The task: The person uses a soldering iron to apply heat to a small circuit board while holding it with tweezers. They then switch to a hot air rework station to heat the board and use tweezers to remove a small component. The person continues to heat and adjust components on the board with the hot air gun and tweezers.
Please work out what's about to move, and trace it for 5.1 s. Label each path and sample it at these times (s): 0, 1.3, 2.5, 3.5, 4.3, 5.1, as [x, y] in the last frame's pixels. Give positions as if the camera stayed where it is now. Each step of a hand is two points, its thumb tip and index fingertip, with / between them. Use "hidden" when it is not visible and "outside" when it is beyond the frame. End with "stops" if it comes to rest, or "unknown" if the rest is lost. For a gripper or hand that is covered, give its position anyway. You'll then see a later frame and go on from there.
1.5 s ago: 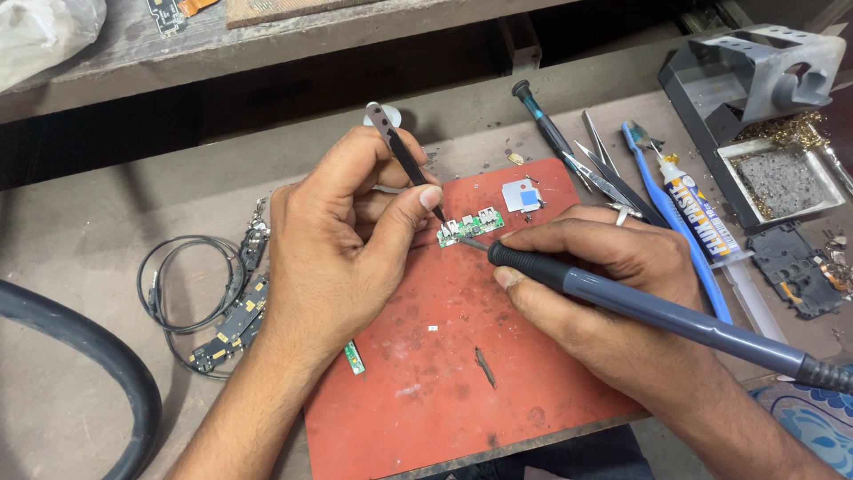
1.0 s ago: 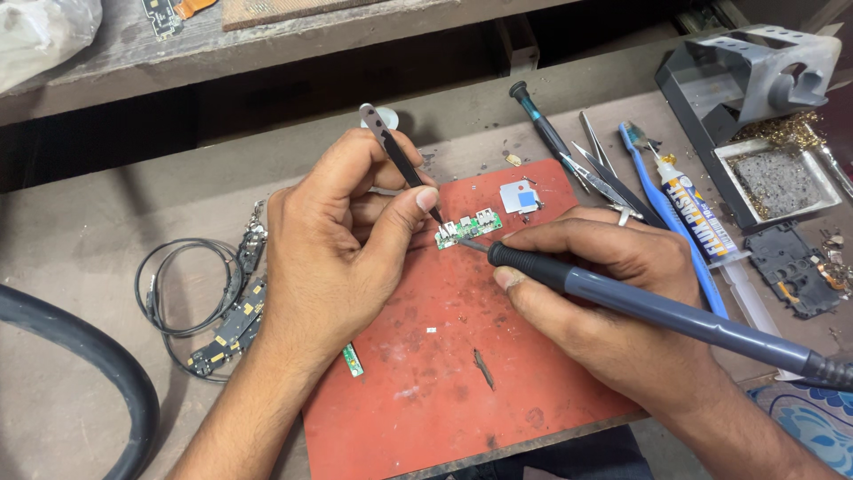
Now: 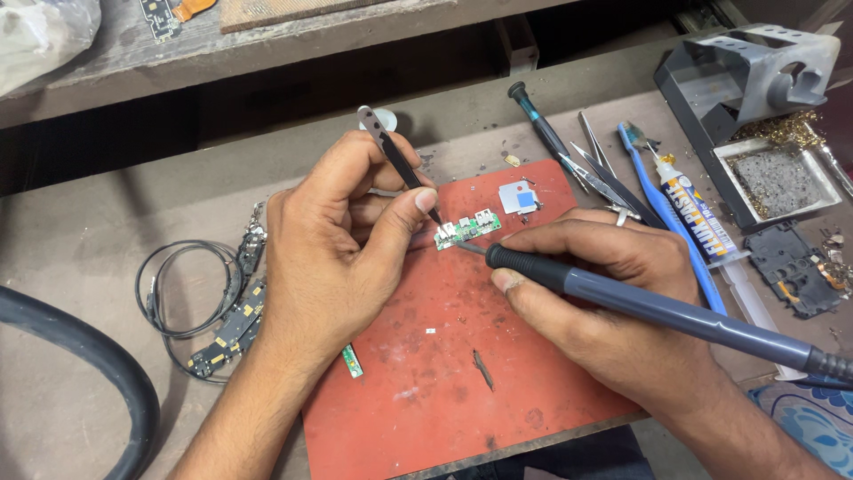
blue-grey soldering iron: [644, 304] [635, 303] [636, 302] [686, 300] [676, 297] [673, 306]
right hand: [507, 280]/[505, 251] [503, 282]/[503, 250] [502, 283]/[503, 251] [544, 250]/[547, 219] [544, 262]/[545, 244] [539, 265]/[544, 247]

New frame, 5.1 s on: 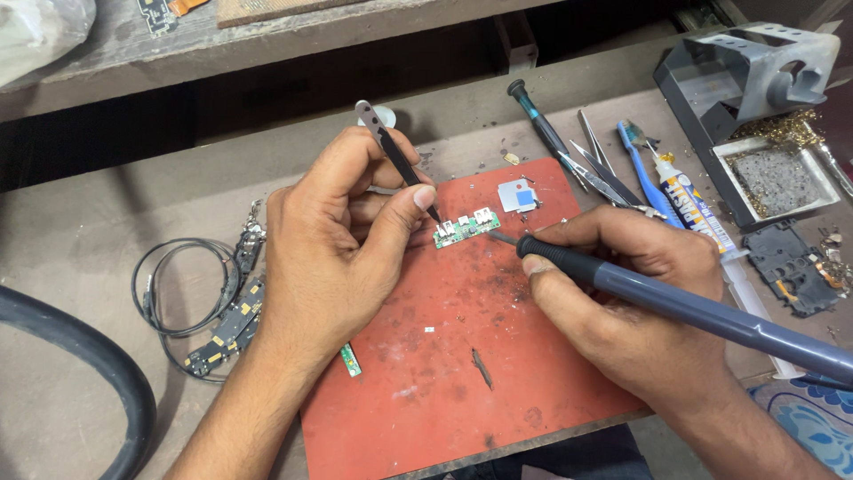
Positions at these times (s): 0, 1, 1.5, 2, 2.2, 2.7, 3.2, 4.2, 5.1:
blue-grey soldering iron: [673, 303] [682, 298] [678, 299] [756, 271] outside outside outside outside outside
metal tweezers with holes in the handle: [397, 160] [381, 151] [395, 158] [396, 132] [402, 118] [550, 104] outside outside [610, 13]
left hand: [422, 188]/[412, 157] [410, 178]/[395, 145] [419, 179]/[409, 150] [423, 163]/[423, 111] [426, 161]/[425, 109] [557, 144]/[577, 70] [762, 24]/[772, 5] [817, 45]/[848, 8] outside
right hand: [540, 263]/[544, 245] [543, 255]/[549, 239] [542, 257]/[545, 241] [605, 219]/[625, 186] [837, 196]/[831, 150] [851, 79]/outside [851, 49]/outside [788, 157]/[809, 121] [582, 93]/[585, 45]

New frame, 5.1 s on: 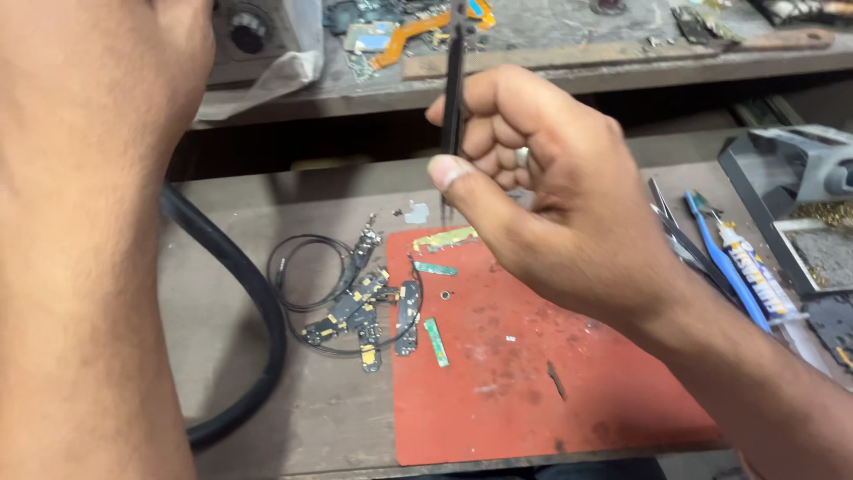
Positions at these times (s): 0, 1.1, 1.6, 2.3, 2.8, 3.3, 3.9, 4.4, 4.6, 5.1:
metal tweezers with holes in the handle: [453, 104] [381, 59] [399, 66] [534, 133] [437, 161] [411, 189] [470, 261] [473, 282] [507, 254] [553, 209]
small green circuit board with USB ports: [379, 289] [379, 289] [379, 289] [379, 289] [379, 289] [379, 289] [407, 284] [423, 306] stops
black hot air gun: hidden hidden hidden [290, 122] [340, 164] [299, 141] [225, 163] [228, 178] [238, 189] [262, 185]
left hand: [60, 16]/outside outside unknown
right hand: [443, 167]/[439, 129] [367, 101]/[369, 57] [393, 107]/[393, 68] [430, 147]/[437, 91] [355, 201]/[397, 204] [335, 208]/[340, 202] [465, 272]/[412, 254] [463, 300]/[426, 285] [467, 275]/[449, 245] [527, 216]/[498, 240]

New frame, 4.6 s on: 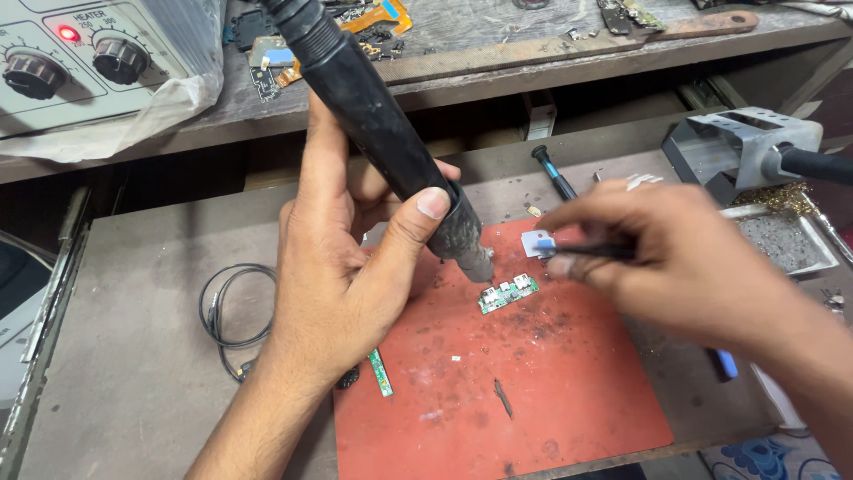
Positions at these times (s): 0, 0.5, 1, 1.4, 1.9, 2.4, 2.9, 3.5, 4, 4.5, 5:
metal tweezers with holes in the handle: [606, 251] [667, 209] [643, 257] [628, 275] [626, 283] [625, 282] [624, 283] [626, 278] [625, 274] stops
black hot air gun: [391, 141] [407, 142] [439, 134] [422, 143] [421, 156] [416, 155] [398, 157] [390, 181] [388, 182] [382, 178] [380, 178]
left hand: [433, 191]/[318, 57] [446, 195]/[338, 68] [482, 199]/[367, 54] [473, 201]/[356, 59] [474, 218]/[357, 81] [466, 216]/[353, 86] [453, 204]/[341, 86] [445, 216]/[346, 116] [442, 220]/[346, 129] stops
right hand: [560, 265]/[544, 235] [638, 213]/[597, 236] [598, 283]/[590, 263] [587, 301]/[584, 275] [586, 304]/[585, 282] [586, 303]/[586, 281] [588, 302]/[585, 281] [597, 295]/[594, 267] [595, 291]/[592, 265] [599, 284]/[592, 264] [602, 281]/[595, 263]

